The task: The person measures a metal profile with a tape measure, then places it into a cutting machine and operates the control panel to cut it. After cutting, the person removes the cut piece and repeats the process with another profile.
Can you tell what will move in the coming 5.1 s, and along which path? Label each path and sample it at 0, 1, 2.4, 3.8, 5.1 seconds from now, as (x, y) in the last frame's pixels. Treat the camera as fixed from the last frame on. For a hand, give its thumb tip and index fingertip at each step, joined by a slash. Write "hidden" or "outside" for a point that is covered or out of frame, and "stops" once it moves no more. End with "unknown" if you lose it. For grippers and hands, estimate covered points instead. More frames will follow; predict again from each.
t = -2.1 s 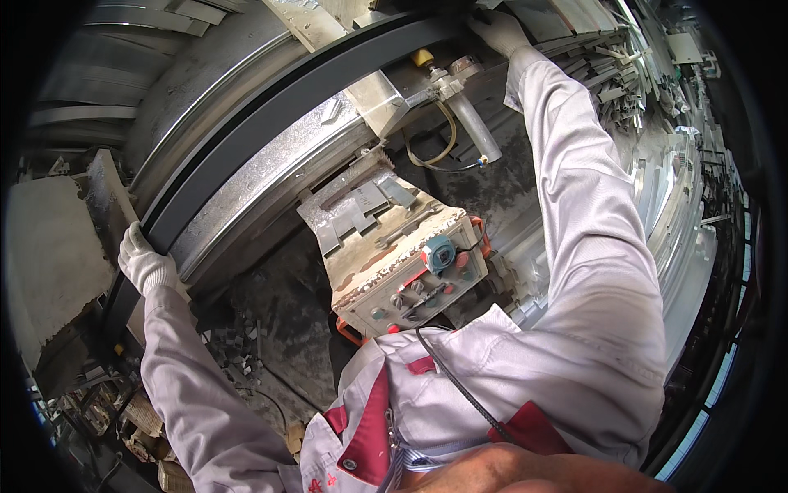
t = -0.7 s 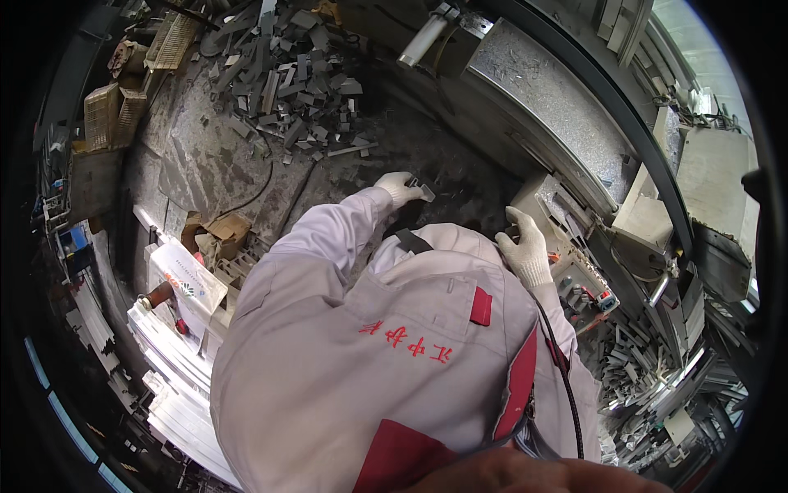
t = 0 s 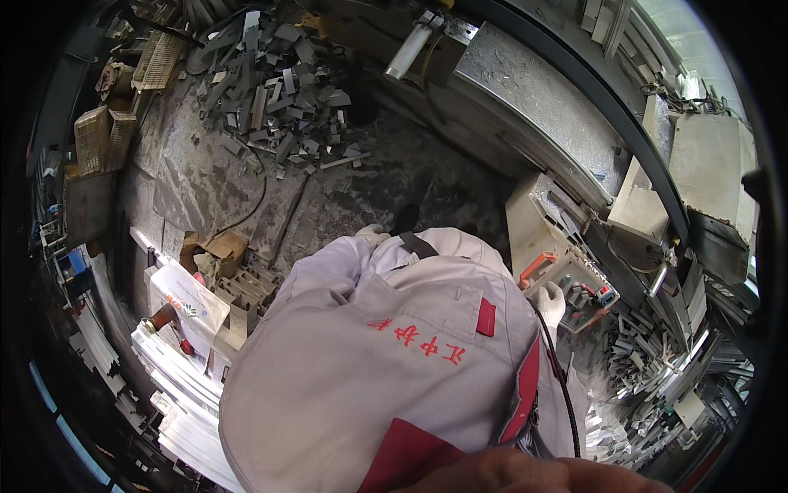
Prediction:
long dark grey metal profile: (606, 99) (606, 99) (583, 92) (569, 84) (605, 122)
left hand: (389, 234)/(380, 225) (379, 196)/(374, 185) (377, 218)/(366, 213) (543, 56)/(557, 49) (523, 59)/(557, 44)
right hand: (542, 288)/(548, 284) (552, 295)/(542, 297) (595, 113)/(586, 70) (590, 114)/(586, 78) (585, 99)/(589, 76)

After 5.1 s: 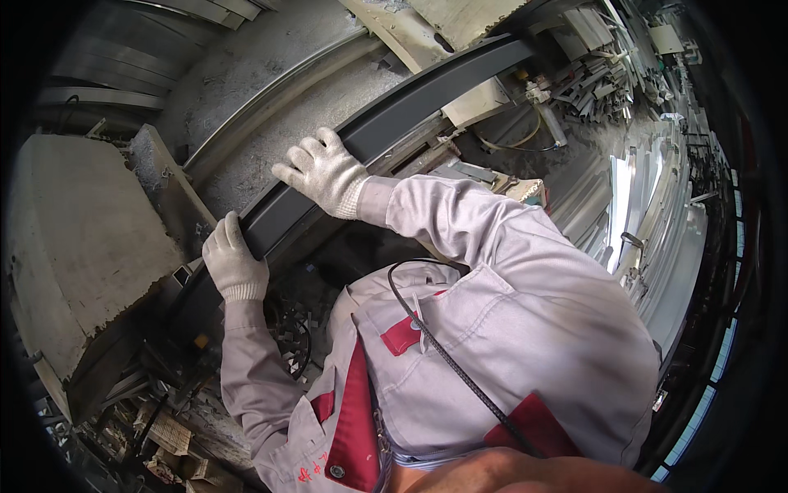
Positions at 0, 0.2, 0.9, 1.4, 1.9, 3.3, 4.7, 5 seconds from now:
long dark grey metal profile: (339, 158) (338, 144) (274, 215) (288, 225) (303, 232) (302, 182) (344, 150) (344, 153)
left hand: (252, 249)/(233, 211) (248, 246)/(228, 208) (231, 268)/(209, 231) (250, 293)/(239, 236) (268, 299)/(264, 255) (266, 231)/(256, 206) (260, 245)/(241, 208) (257, 246)/(240, 210)
right hand: (305, 185)/(276, 167) (299, 183)/(274, 169) (343, 160)/(286, 156) (409, 127)/(366, 123) (390, 165)/(368, 159) (390, 137)/(337, 127) (388, 140)/(351, 114) (385, 138)/(351, 116)

